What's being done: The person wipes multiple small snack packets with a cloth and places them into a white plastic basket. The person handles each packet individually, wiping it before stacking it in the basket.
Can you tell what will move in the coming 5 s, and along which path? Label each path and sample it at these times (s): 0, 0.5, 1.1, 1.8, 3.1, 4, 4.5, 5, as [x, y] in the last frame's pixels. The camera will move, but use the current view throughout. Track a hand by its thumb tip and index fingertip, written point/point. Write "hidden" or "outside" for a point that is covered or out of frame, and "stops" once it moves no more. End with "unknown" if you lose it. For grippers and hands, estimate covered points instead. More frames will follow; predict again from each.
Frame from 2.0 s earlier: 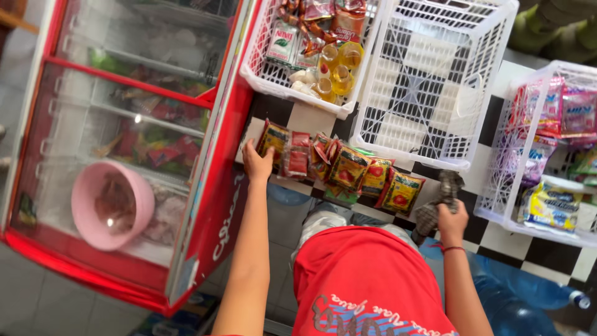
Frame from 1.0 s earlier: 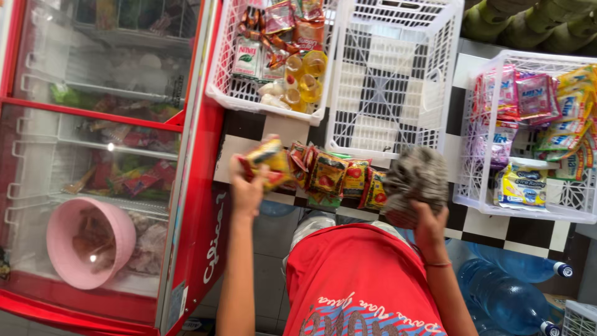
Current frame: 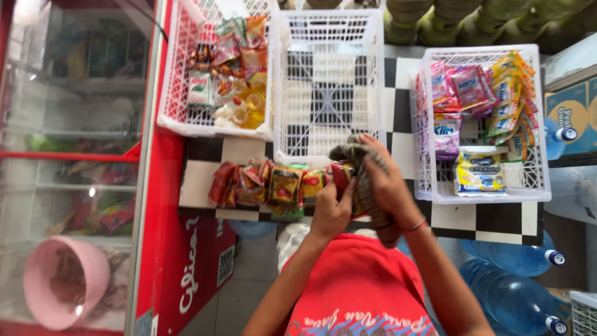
grey checked cloth: [371, 182] [379, 172] [382, 179] [383, 188] [397, 203] [383, 214] [399, 170] [393, 149]
bunch of yellow-red snack packets: [343, 182] [353, 179] [361, 203] [369, 190] [371, 194] [336, 191] [344, 211] [375, 178]
left hand: [351, 183]/[349, 174] [339, 166]/[321, 147] [367, 203]/[359, 165] [381, 204]/[371, 163] [383, 188]/[389, 158] [321, 165]/[333, 152] [326, 176]/[358, 165] [413, 248]/[379, 176]
right hand: [368, 161]/[361, 141] [400, 161]/[370, 151] [383, 178]/[387, 150] [403, 173]/[405, 140] [395, 205]/[389, 179] [383, 245]/[380, 241] [375, 204]/[382, 179] [385, 184]/[384, 179]

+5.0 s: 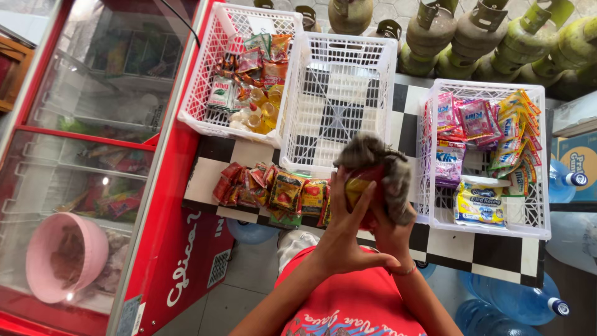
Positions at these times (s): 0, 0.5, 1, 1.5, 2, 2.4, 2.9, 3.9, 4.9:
grey checked cloth: [384, 168] [389, 166] [354, 193] [356, 234] [387, 218] [379, 210] [385, 193] [372, 223] [379, 181]
bunch of yellow-red snack packets: [362, 191] [367, 220] [336, 169] [347, 198] [353, 213] [326, 209] [351, 199] [348, 187] hidden
left hand: [389, 261]/[362, 186] [364, 210]/[365, 179] [320, 178]/[339, 162] [326, 187]/[334, 172] [366, 214]/[349, 175] [322, 187]/[339, 178] [353, 216]/[349, 169] [362, 201]/[324, 150] [354, 216]/[353, 180]
right hand: [373, 200]/[373, 195] [386, 195]/[385, 171] [344, 235]/[344, 222] [366, 215]/[362, 190] [372, 227]/[372, 200] [362, 228]/[358, 213] [379, 209]/[366, 198] [369, 222]/[372, 202] [356, 218]/[349, 209]

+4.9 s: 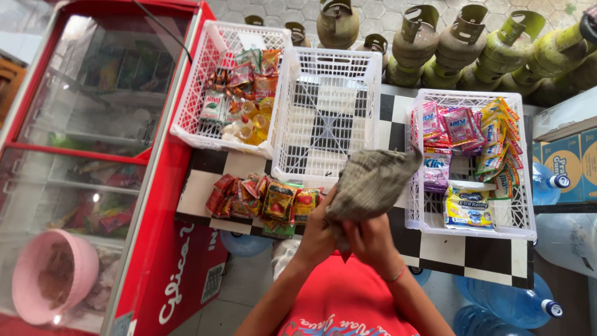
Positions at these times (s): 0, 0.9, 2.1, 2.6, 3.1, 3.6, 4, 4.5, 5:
grey checked cloth: [371, 185] [384, 216] [373, 217] stops
bunch of yellow-red snack packets: hidden [344, 207] [314, 135] [312, 67] [313, 81] [315, 84] [315, 84] [315, 84] [309, 77]
left hand: [348, 217]/[346, 183] [325, 199]/[327, 178] [293, 130]/[287, 117] [311, 87]/[304, 80] [314, 114]/[308, 107] [320, 145]/[314, 140] [320, 179]/[313, 171] [323, 166]/[312, 167] [312, 114]/[306, 115]
right hand: [349, 220]/[342, 212] [393, 200]/[385, 198] [322, 148]/[321, 137] [316, 72]/[318, 62] [317, 80]/[319, 76] [320, 102]/[335, 88] [319, 173]/[322, 160] [318, 103]/[330, 95] [314, 79]/[317, 73]

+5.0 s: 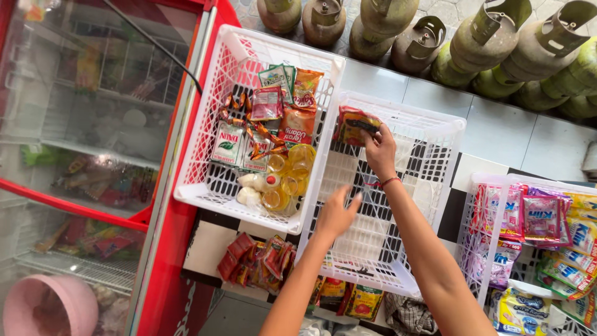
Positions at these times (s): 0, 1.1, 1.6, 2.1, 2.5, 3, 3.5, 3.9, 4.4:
grey checked cloth: [410, 313] [410, 313] [410, 313] [410, 313] [410, 313] [425, 332] [399, 318] outside outside
bunch of yellow-red snack packets: [364, 302] [364, 302] [364, 302] [370, 304] [358, 300] [353, 326] outside outside outside
left hand: [359, 198]/[349, 186] [364, 213]/[354, 192] [298, 284]/[305, 279] [327, 329]/[319, 311] outside/[345, 317] outside/[352, 332] outside outside outside
right hand: [364, 134]/[369, 124] [359, 167]/[377, 148] [350, 308]/[349, 298] [341, 325]/[346, 302] [360, 326]/[368, 308] outside/[412, 317] outside/[410, 318] outside outside

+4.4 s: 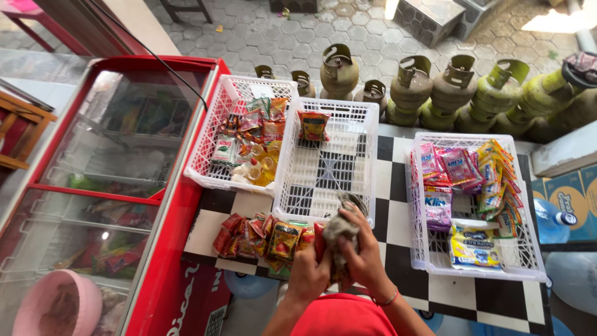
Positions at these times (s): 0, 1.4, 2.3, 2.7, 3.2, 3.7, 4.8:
grey checked cloth: [344, 231] [357, 270] [355, 250] [342, 268] [337, 231] [346, 219] [349, 241]
bunch of yellow-red snack packets: [321, 241] [333, 241] [329, 226] [304, 238] [305, 235] [336, 263] [327, 219]
left hand: [332, 247]/[328, 241] [314, 232]/[324, 239] [334, 245]/[335, 226] [295, 232]/[304, 214] [303, 230]/[320, 211] [326, 239]/[346, 225] [335, 233]/[322, 203]
right hand: [341, 240]/[342, 213] [374, 237]/[359, 220] [363, 241]/[355, 216] [373, 263]/[360, 243] [323, 280]/[322, 241] [347, 245]/[341, 218] [346, 282]/[347, 246]

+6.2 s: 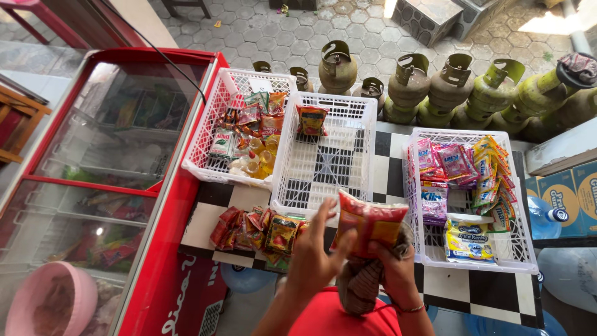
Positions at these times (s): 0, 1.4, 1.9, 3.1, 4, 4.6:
grey checked cloth: [364, 278] [359, 246] [360, 238] [372, 283] [379, 290] [376, 278]
bunch of yellow-red snack packets: [368, 226] [342, 248] [343, 214] [344, 262] [357, 254] [358, 235]
left hand: [357, 238]/[330, 198] [330, 229]/[343, 208] [329, 218]/[343, 196] [320, 227]/[353, 228] [338, 228]/[336, 211] [358, 241]/[335, 208]
right hand: [372, 246]/[377, 228] [354, 231]/[357, 198] [356, 249]/[359, 215] [384, 247]/[370, 233] [360, 263]/[363, 242] [366, 251]/[369, 238]

